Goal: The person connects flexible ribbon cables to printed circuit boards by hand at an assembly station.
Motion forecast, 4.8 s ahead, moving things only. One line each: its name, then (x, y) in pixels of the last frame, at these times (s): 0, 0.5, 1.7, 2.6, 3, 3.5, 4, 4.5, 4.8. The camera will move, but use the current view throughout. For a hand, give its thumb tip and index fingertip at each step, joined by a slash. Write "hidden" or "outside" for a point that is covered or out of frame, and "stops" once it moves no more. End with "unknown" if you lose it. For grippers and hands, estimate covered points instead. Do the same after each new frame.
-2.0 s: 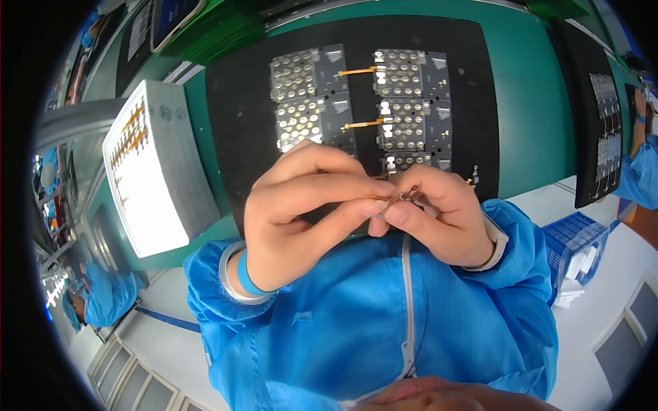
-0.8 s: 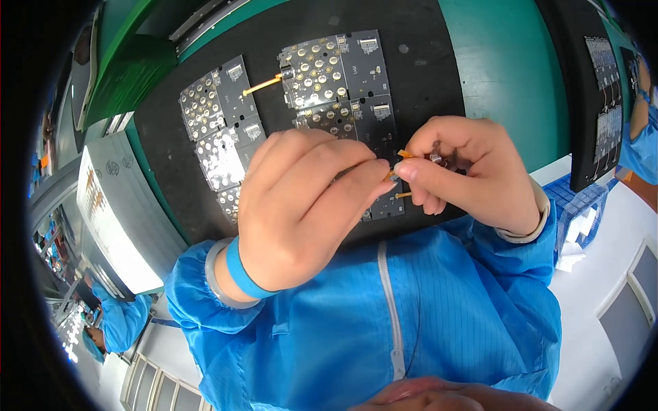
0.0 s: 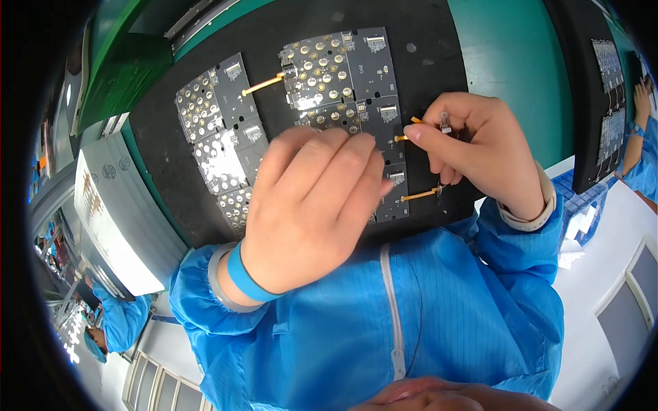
black foam mat with circuit boards: (288, 123) (288, 123) (288, 123) (288, 123) (291, 136) (433, 122) (606, 94) (601, 88) (601, 88)
black foam mat with circuit boards: hidden hidden hidden hidden hidden (295, 115) (295, 115) (295, 115) (278, 116)
orange ribbon cable: (413, 137) (412, 134) (413, 139) (413, 139) (413, 134) (558, 194) hidden hidden hidden
orange ribbon cable: (426, 122) (423, 121) (404, 71) (399, 70) (404, 67) (585, 146) hidden hidden hidden
left hand: (368, 192)/(381, 162) (358, 182)/(380, 137) (322, 100)/(345, 71) (318, 123)/(370, 72) (175, 200)/(156, 183) (228, 174)/(191, 116) (282, 192)/(274, 125) (254, 212)/(251, 182) (213, 265)/(202, 244)
right hand: (411, 134)/(421, 143) (410, 131)/(420, 142) (412, 76)/(411, 67) (426, 58)/(424, 36) (456, 64)/(458, 51) (583, 146)/(574, 117) (621, 167)/(617, 153) (614, 147)/(629, 147) (400, 33)/outside

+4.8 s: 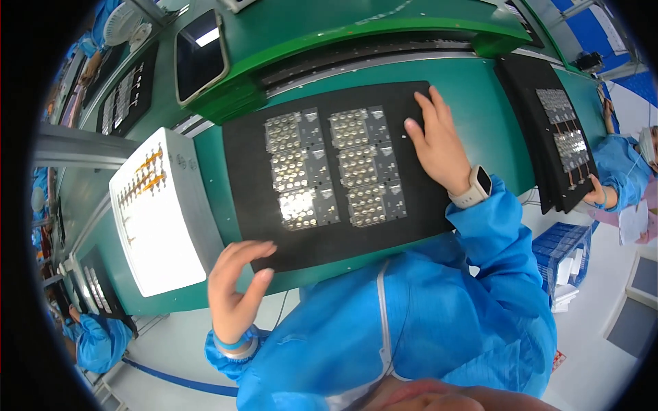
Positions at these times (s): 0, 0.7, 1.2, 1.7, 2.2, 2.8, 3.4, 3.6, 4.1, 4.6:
orange ribbon cable: hidden hidden hidden (260, 216) (344, 188) (332, 159) (333, 135) (336, 134) (331, 127) (331, 127)
orange ribbon cable: hidden hidden hidden hidden hidden (338, 151) (338, 126) (338, 126) (345, 170) (348, 173)
left hand: (268, 270)/(265, 249) (148, 206)/(141, 199) (155, 188)/(150, 184) (235, 227)/(220, 219) (333, 205)/(320, 173) (294, 188)/(297, 168) (303, 173)/(310, 140) (296, 179)/(322, 138) (330, 187)/(329, 169) (296, 209)/(297, 184)
right hand: (414, 122)/(424, 96) (416, 90)/(410, 73) (413, 93)/(408, 75) (354, 161)/(337, 180) (356, 195)/(360, 216) (343, 160)/(345, 165) (337, 132)/(350, 145) (336, 132)/(349, 144) (347, 174)/(348, 180) (350, 175)/(360, 184)

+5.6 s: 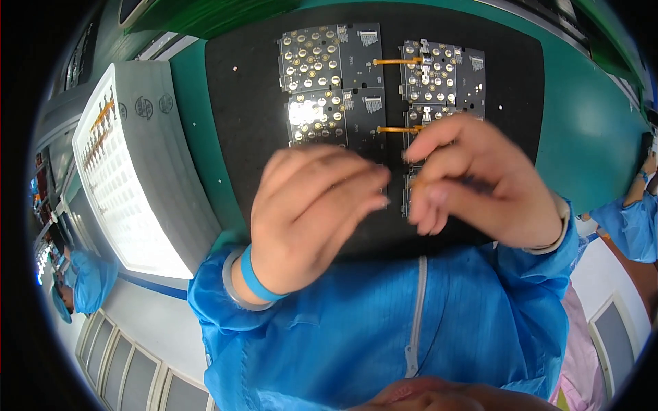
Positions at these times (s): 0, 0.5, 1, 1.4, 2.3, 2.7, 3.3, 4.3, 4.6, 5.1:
orange ribbon cable: (424, 185) (395, 213) (395, 182) (403, 187) (404, 192) stops
orange ribbon cable: hidden hidden hidden hidden (74, 180) (495, 136) (490, 101) (497, 94) (489, 80) (489, 80)
orange ribbon cable: hidden hidden hidden hidden hidden hidden hidden (509, 108) (510, 153) (481, 174)
left hand: (360, 195)/(377, 166) (348, 231)/(353, 213) (348, 218)/(365, 184) (344, 220)/(371, 181) (95, 149)/(90, 144) (432, 154)/(450, 131) (443, 109)/(466, 84) (439, 118)/(473, 91) (475, 170)/(493, 143) (439, 191)/(456, 166)
right hand: (434, 186)/(414, 150) (403, 215)/(409, 220) (397, 186)/(412, 196) (416, 185)/(423, 168) (459, 148)/(455, 133) (471, 208)/(416, 82) (510, 105)/(497, 110) (518, 109)/(519, 115) (513, 158)/(507, 157) (490, 176)/(487, 180)

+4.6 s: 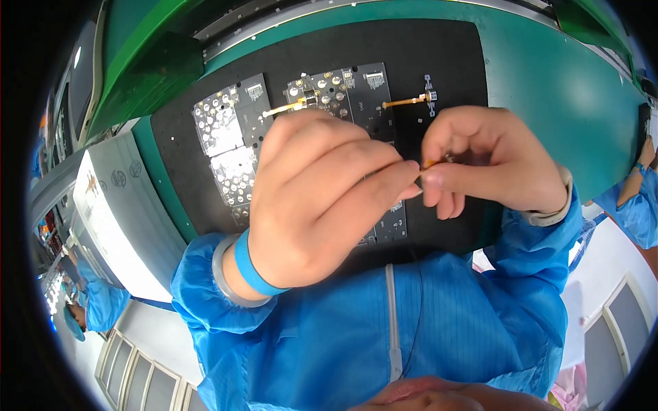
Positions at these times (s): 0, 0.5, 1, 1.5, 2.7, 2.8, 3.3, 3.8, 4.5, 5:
black foam mat with circuit boards: (311, 147) (311, 147) (311, 147) (311, 147) (311, 147) (311, 147) (311, 147) (311, 147) (311, 147) (313, 167)
orange ribbon cable: (288, 107) (288, 107) (288, 107) (288, 107) (288, 107) (288, 107) (288, 107) (288, 107) (288, 107) (309, 81)
orange ribbon cable: (298, 158) (298, 158) (298, 158) (298, 158) (298, 158) (298, 158) (298, 158) (298, 158) (298, 158) (324, 138)
orange ribbon cable: (317, 222) (317, 222) (317, 222) (317, 222) (317, 222) (317, 222) (317, 222) (317, 222) (317, 222) (338, 200)
orange ribbon cable: (408, 101) (408, 101) (408, 101) (408, 101) (408, 101) (408, 101) (408, 101) (408, 101) (408, 101) (424, 85)
orange ribbon cable: (430, 167) (407, 192) (407, 197) (411, 165) (412, 149) (412, 149) (412, 149) (412, 149) (412, 149) (433, 136)
orange ribbon cable: hidden hidden hidden hidden (414, 230) (414, 208) (408, 240) (413, 208) (421, 207) (435, 187)
left hand: (389, 192)/(398, 162) (363, 213)/(371, 189) (360, 216)/(371, 191) (365, 224)/(378, 194) (369, 259)/(379, 241) (375, 259)/(383, 248) (374, 250)/(381, 241) (379, 268)/(384, 257) (369, 240)/(395, 207) (296, 249)/(301, 234)
right hand: (433, 173)/(430, 171) (416, 193)/(418, 197) (414, 203)/(415, 206) (411, 161)/(425, 174) (420, 241)/(428, 242) (416, 213)/(426, 216) (404, 246)/(409, 247) (412, 206)/(425, 209) (437, 208)/(445, 205) (489, 136)/(506, 153)

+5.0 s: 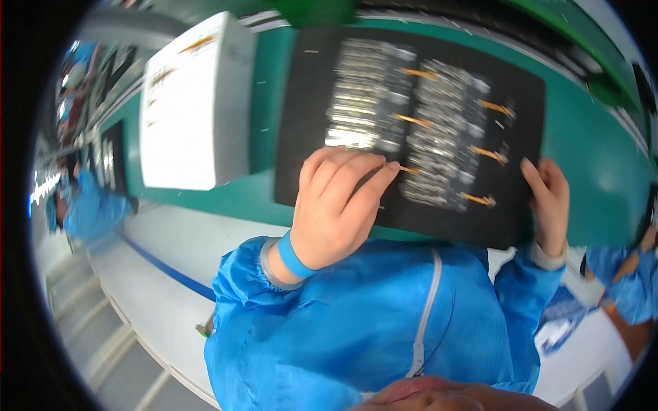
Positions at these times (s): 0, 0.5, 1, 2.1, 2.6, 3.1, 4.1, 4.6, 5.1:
black foam mat with circuit boards: (413, 125) (612, 194) stops
stacked black foam mats with circuit boards: (112, 159) (112, 159) (112, 159) (133, 174) (129, 208) (231, 177) (416, 121) stops
orange ribbon cable: hidden hidden hidden hidden hidden hidden hidden (168, 68) (157, 77)
left hand: (368, 190)/(393, 166) (138, 168)/(129, 171) (129, 177)/(140, 167) (152, 215)/(155, 206) (153, 255)/(149, 242) (144, 210)/(150, 178) (193, 99)/(181, 89) (181, 70)/(179, 63) (146, 81)/(147, 78)
right hand: (530, 165)/(540, 184) (599, 241)/(595, 231) (618, 205)/(615, 203) (537, 94)/(539, 86) (462, 88)/(460, 81) (548, 149)/(526, 96) (450, 207)/(478, 141) (460, 199)/(487, 141) (483, 195)/(503, 144)

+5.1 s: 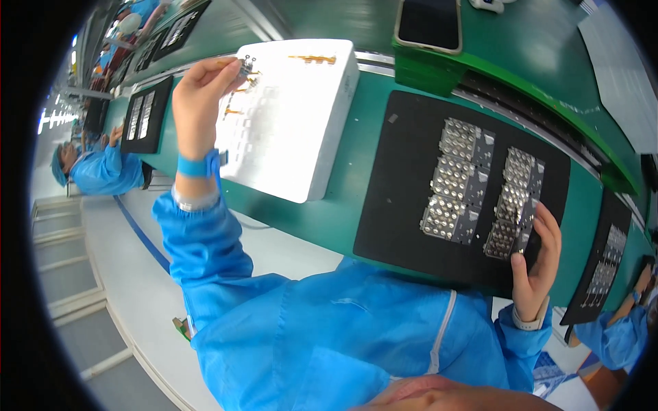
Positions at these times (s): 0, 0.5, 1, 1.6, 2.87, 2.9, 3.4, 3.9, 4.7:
orange ribbon cable: (245, 70) (459, 231) (462, 263) (473, 241) (484, 230) stops
orange ribbon cable: hidden hidden hidden (482, 235) (485, 240) (484, 238) (485, 206) (489, 203) (487, 192)
orange ribbon cable: hidden hidden hidden (484, 235) (482, 247) (482, 244) (490, 217) (490, 204) (490, 180)
left hand: (234, 69)/(235, 66) (448, 229)/(453, 219) (441, 261)/(451, 249) (427, 274)/(446, 265) (457, 248)/(476, 231) (458, 247)/(475, 230) (422, 203)/(437, 180) (448, 216)/(472, 194) (458, 189)/(476, 175)
right hand: (511, 254)/(531, 218) (447, 244)/(439, 221) (459, 261)/(458, 265) (479, 241)/(486, 249) (487, 239)/(484, 243) (486, 237)/(484, 241) (491, 205)/(492, 216) unknown

